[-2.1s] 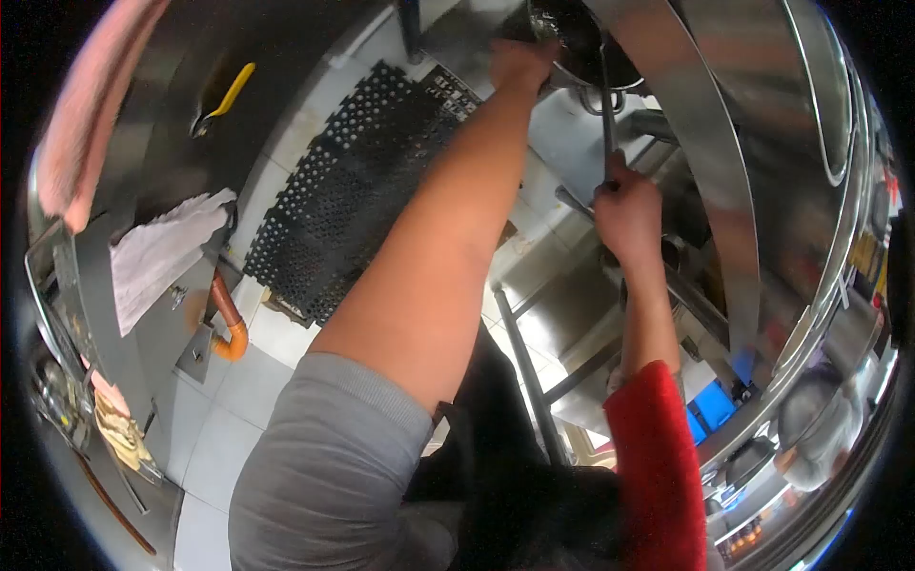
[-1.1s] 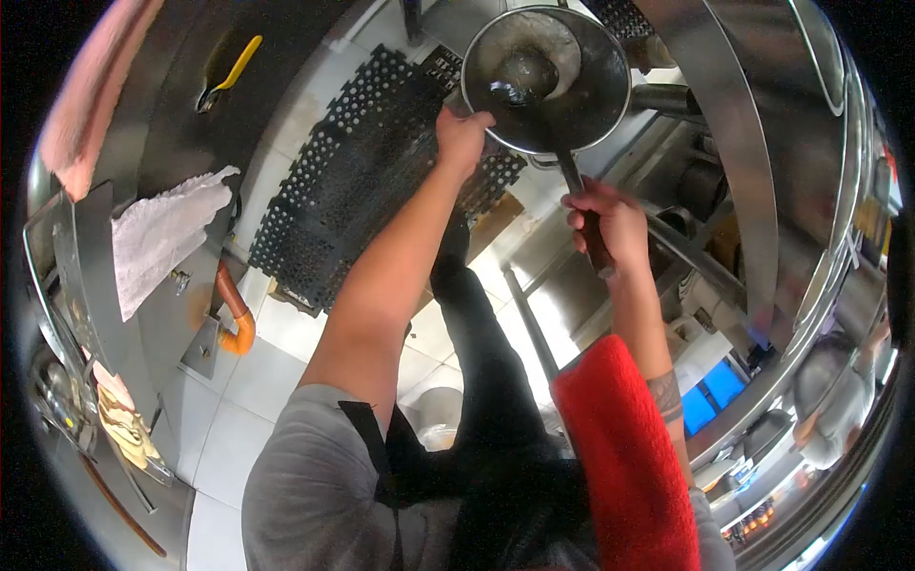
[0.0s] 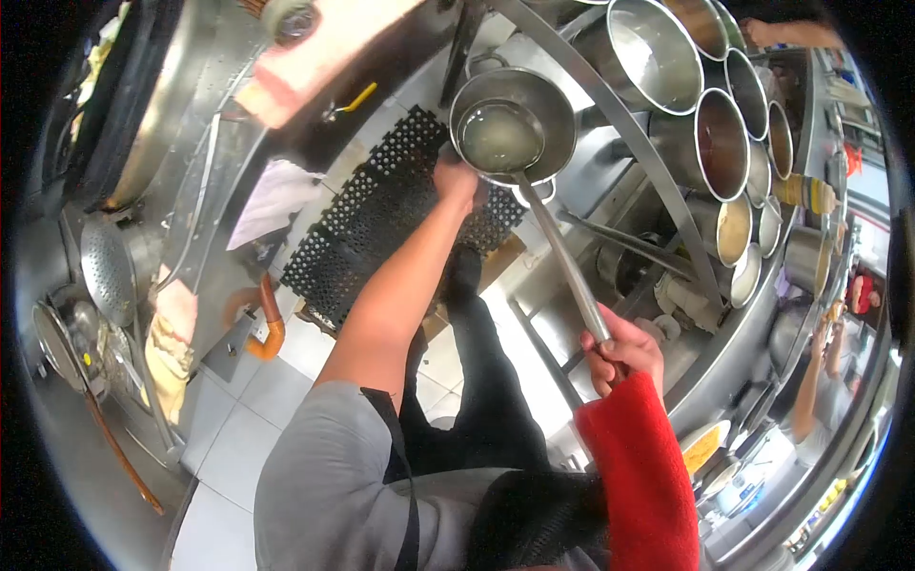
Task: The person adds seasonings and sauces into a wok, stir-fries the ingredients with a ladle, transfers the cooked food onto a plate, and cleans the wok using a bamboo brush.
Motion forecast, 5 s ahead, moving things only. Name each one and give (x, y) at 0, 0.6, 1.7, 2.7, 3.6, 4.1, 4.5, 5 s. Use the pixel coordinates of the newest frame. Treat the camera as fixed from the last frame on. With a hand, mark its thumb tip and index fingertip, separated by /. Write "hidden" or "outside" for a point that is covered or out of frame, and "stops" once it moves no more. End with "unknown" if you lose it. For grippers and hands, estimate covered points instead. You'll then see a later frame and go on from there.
two-handled steel pot: (518, 121) (539, 85) (539, 85) hidden hidden hidden hidden hidden
long steel ladle: (546, 226) (570, 181) hidden hidden hidden hidden hidden hidden
small dark cloth: (449, 157) (488, 159) (252, 468) (201, 443) (75, 155) (81, 155) (90, 153) (84, 167)
black wok: (100, 93) (100, 93) (100, 93) (100, 93) (85, 96) (85, 94) (89, 92) (82, 99)
left hand: (476, 151)/(468, 144) (497, 137)/(484, 133) (236, 471)/(247, 466) (152, 431)/(171, 425) unknown
right hand: (607, 347)/(594, 303) (638, 309)/(625, 263) unknown

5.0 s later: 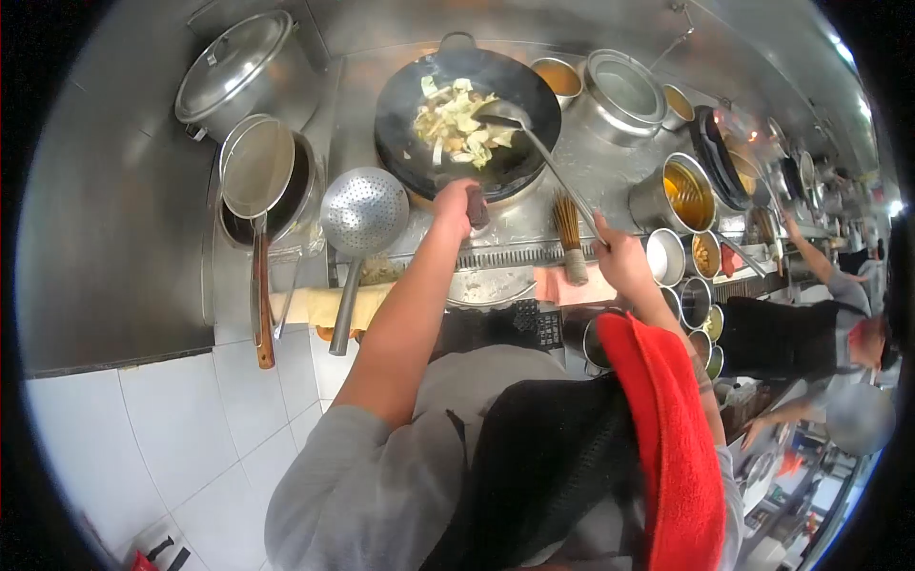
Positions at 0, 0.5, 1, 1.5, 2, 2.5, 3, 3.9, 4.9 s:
long steel ladle: (550, 164) (625, 280) (715, 388) (665, 403) (629, 448) (653, 445) (666, 437) (680, 426) (666, 434)
small dark cloth: (476, 208) (448, 263) (422, 314) (422, 314) (422, 314) (422, 314) (422, 314) hidden hidden
small metal seasoning spoon: hidden hidden (715, 480) (679, 447) (678, 459) (687, 449) (675, 438) (659, 472) (651, 462)
left hand: (472, 178)/(472, 184) (430, 278)/(400, 265) (651, 402)/(649, 390) (618, 447)/(608, 451) (584, 502)/(580, 500) (613, 488)/(607, 484) (631, 469)/(625, 464) (650, 441)/(646, 433) (632, 456)/(628, 450)
right hand: (602, 245)/(597, 215) (617, 363)/(619, 335) (669, 443)/(686, 416) (683, 461)/(682, 465) (675, 465)/(675, 460) (684, 460)/(684, 455) (680, 450)/(676, 445) (661, 483)/(657, 478) (653, 479)/(651, 471)

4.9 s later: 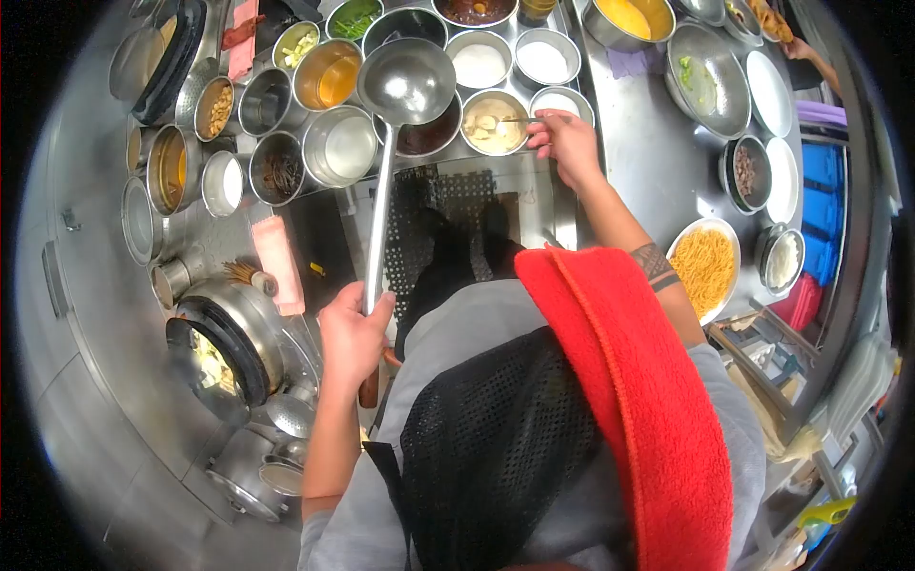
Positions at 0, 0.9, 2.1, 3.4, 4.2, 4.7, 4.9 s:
long steel ladle: (385, 186) (449, 173) (441, 157) (394, 176) (183, 380) (186, 395) (186, 401)
small dark cloth: (332, 407) (332, 407) (332, 407) (332, 407) (332, 407) (314, 414) (325, 404)
small metal seasoning spoon: (512, 120) (579, 127) (568, 63) (546, 59) hidden hidden hidden
left hand: (391, 295)/(385, 295) (437, 280)/(429, 285) (436, 266)/(429, 273) (401, 296)/(399, 307) (276, 412)/(271, 417) (315, 408)/(311, 411) (337, 403)/(327, 411)
right hand: (548, 115)/(536, 115) (615, 129)/(604, 128) (600, 65)/(591, 64) (590, 78)/(610, 62) (203, 353)/(185, 360) (187, 387)/(187, 385) (195, 394)/(193, 393)

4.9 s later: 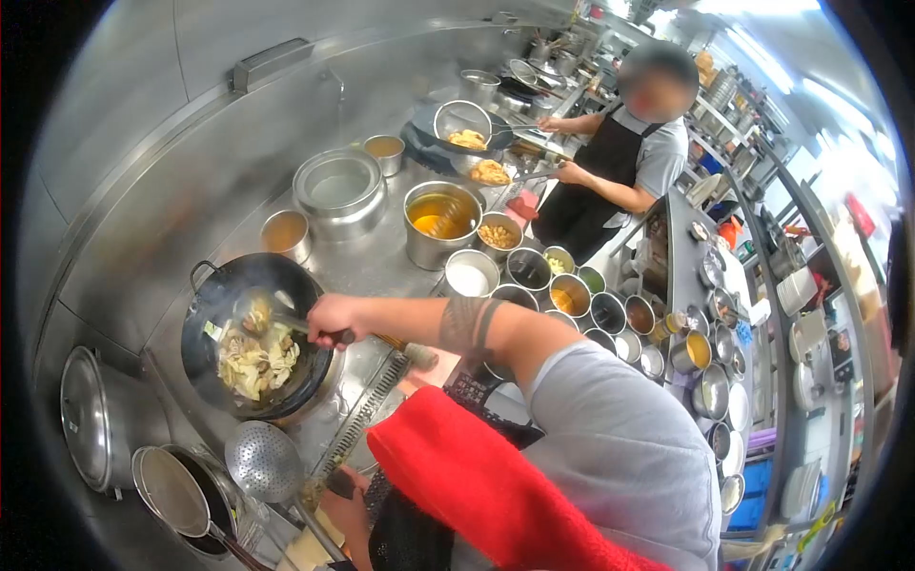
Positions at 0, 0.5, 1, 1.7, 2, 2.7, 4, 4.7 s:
long steel ladle: (290, 321) (294, 283) (265, 332) (308, 310) (304, 300) (298, 298) (586, 289) (596, 285)
right hand: (314, 334)/(316, 330) (377, 305)/(350, 284) (319, 333)/(319, 334) (374, 331)/(354, 310) (364, 328)/(348, 310) (382, 318)/(351, 296) (617, 329)/(611, 315) (627, 321)/(617, 312)

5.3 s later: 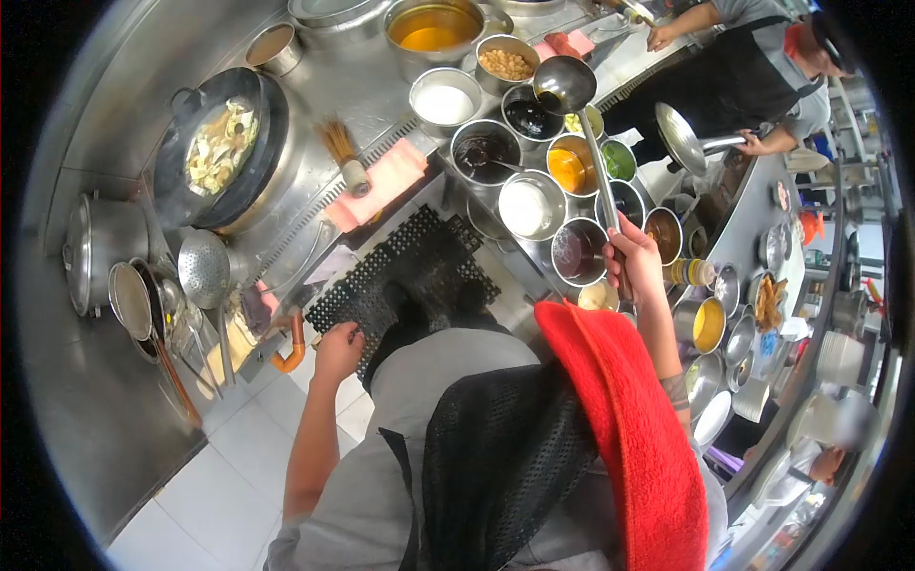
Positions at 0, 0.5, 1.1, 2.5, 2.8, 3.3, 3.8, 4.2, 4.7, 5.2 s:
long steel ladle: (593, 150) (393, 112) (209, 155) (385, 244) (426, 238) (402, 246) (168, 215) (188, 187) (176, 189) (197, 233)
small metal seasoning spoon: hidden hidden hidden hidden hidden hidden hidden hidden (641, 302) (658, 321)
metal sauce spoon: (503, 164) (503, 164) hidden (504, 155) (488, 141) (489, 129) (495, 172) (495, 172) hidden hidden
left hand: (360, 335)/(355, 327) (289, 297)/(278, 283) (237, 254)/(223, 237) (414, 323)/(408, 330) (443, 305)/(436, 316) (417, 312)/(411, 324) (190, 262)/(190, 267) (192, 212)/(199, 216) (178, 232)/(174, 236) (197, 285)/(195, 300)
right hand: (613, 230)/(611, 211) (493, 195)/(472, 180) (231, 156)/(241, 163) (528, 163)/(523, 162) (535, 159)/(529, 147) (535, 151)/(530, 139) (518, 148)/(525, 130) (494, 181)/(500, 168) (514, 221)/(522, 210) (649, 323)/(636, 332)

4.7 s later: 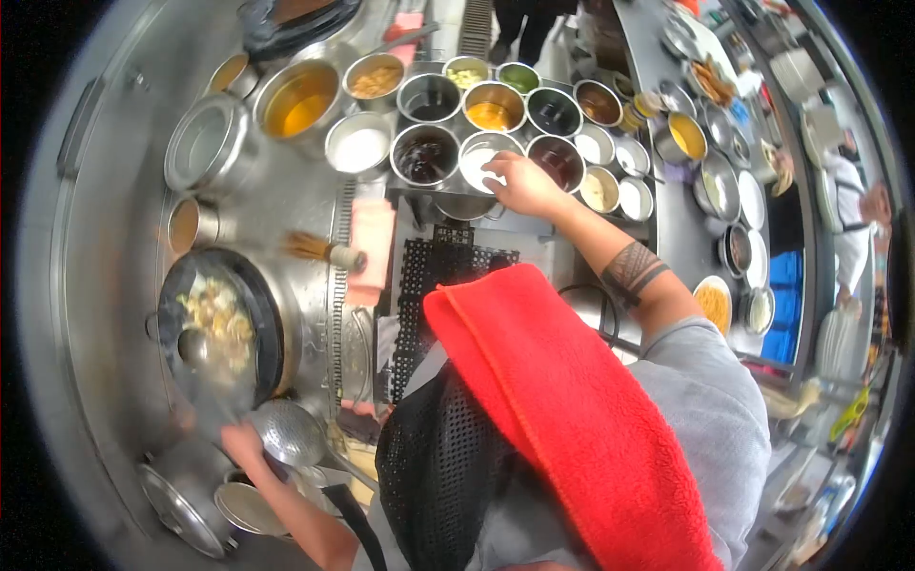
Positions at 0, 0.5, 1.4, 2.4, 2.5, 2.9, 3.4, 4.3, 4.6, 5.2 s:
long steel ladle: (214, 393) (267, 402) (514, 200) (621, 146) (621, 147) (630, 135) (570, 141) (179, 306) (164, 239) (174, 180)
small metal seasoning spoon: (631, 157) (651, 163) (648, 160) (648, 160) (648, 160) (648, 160) hidden hidden hidden hidden
left hand: (246, 422)/(245, 428) (303, 442)/(312, 454) (563, 246)/(554, 246) (543, 289)/(523, 294) (536, 288)/(517, 295) (522, 283)/(502, 292) (452, 342)/(437, 347) (344, 422)/(333, 428) (354, 420)/(333, 423) (353, 421)/(332, 424)
right hand: (494, 181)/(492, 170) (646, 171)/(643, 185) (632, 183)/(620, 184) (663, 195)/(650, 171) (664, 196)/(650, 172) (676, 200)/(663, 173) (650, 203)/(629, 180) (206, 290)/(200, 287) (194, 230)/(195, 225) (217, 173)/(202, 165)

